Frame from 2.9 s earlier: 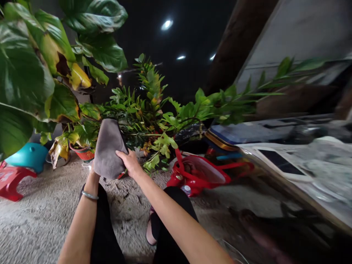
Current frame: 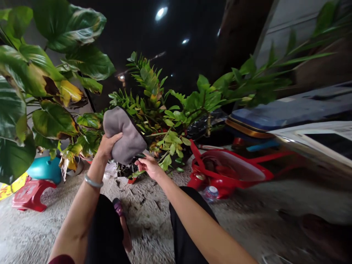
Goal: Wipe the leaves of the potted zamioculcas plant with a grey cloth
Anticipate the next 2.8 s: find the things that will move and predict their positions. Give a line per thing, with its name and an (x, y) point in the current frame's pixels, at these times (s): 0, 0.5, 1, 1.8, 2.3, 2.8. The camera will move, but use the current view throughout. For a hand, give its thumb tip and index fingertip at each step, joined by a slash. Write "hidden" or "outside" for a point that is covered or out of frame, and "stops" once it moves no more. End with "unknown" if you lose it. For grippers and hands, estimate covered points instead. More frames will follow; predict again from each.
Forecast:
grey cloth: (124, 136) (130, 136) (122, 147) (119, 186) (123, 170) (125, 180)
left hand: (125, 135)/(122, 131) (129, 134)/(128, 129) (121, 142)/(120, 136) (120, 177)/(119, 170) (124, 167)/(122, 162) (130, 178)/(125, 177)
right hand: (138, 160)/(139, 159) (138, 160)/(140, 161) (139, 160)/(137, 158) (140, 160)/(138, 155) (143, 158)/(142, 152) (128, 167)/(129, 173)

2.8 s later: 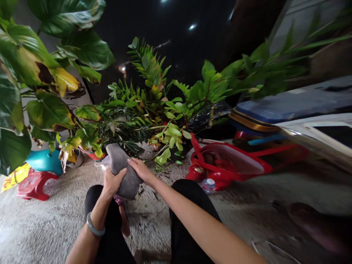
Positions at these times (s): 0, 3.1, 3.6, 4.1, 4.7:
grey cloth: (124, 172) (125, 127) (101, 140) (102, 144) (110, 130)
left hand: (128, 170)/(124, 169) (127, 132)/(125, 128) (101, 141)/(101, 139) (101, 145)/(100, 143) (110, 134)/(110, 131)
right hand: (127, 160)/(128, 165) (136, 152)/(138, 155) (136, 153)/(138, 155) (136, 153)/(139, 156) (134, 155)/(135, 157)

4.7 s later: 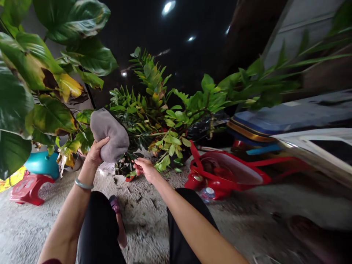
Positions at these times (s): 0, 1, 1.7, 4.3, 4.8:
grey cloth: (109, 136) (99, 138) (118, 168) hidden hidden
white charger with cable: hidden outside outside (224, 201) (225, 188)
left hand: (110, 140)/(109, 136) (99, 144)/(98, 141) (118, 172)/(117, 162) unknown
right hand: (132, 160)/(134, 163) (130, 160)/(131, 163) (130, 161)/(132, 164) (236, 199)/(232, 202) unknown

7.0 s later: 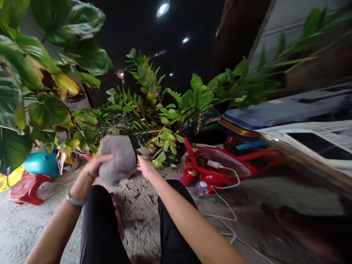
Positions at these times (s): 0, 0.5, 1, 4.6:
grey cloth: (117, 158) (116, 162) (122, 177) (125, 147)
left hand: (114, 157)/(115, 152) (113, 160)/(114, 154) (120, 173)/(120, 166) (126, 150)/(125, 148)

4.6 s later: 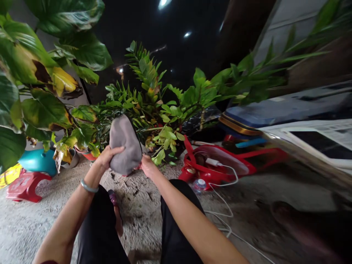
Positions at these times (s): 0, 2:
grey cloth: (125, 145) (125, 153)
left hand: (125, 148)/(124, 146) (121, 155)/(122, 148)

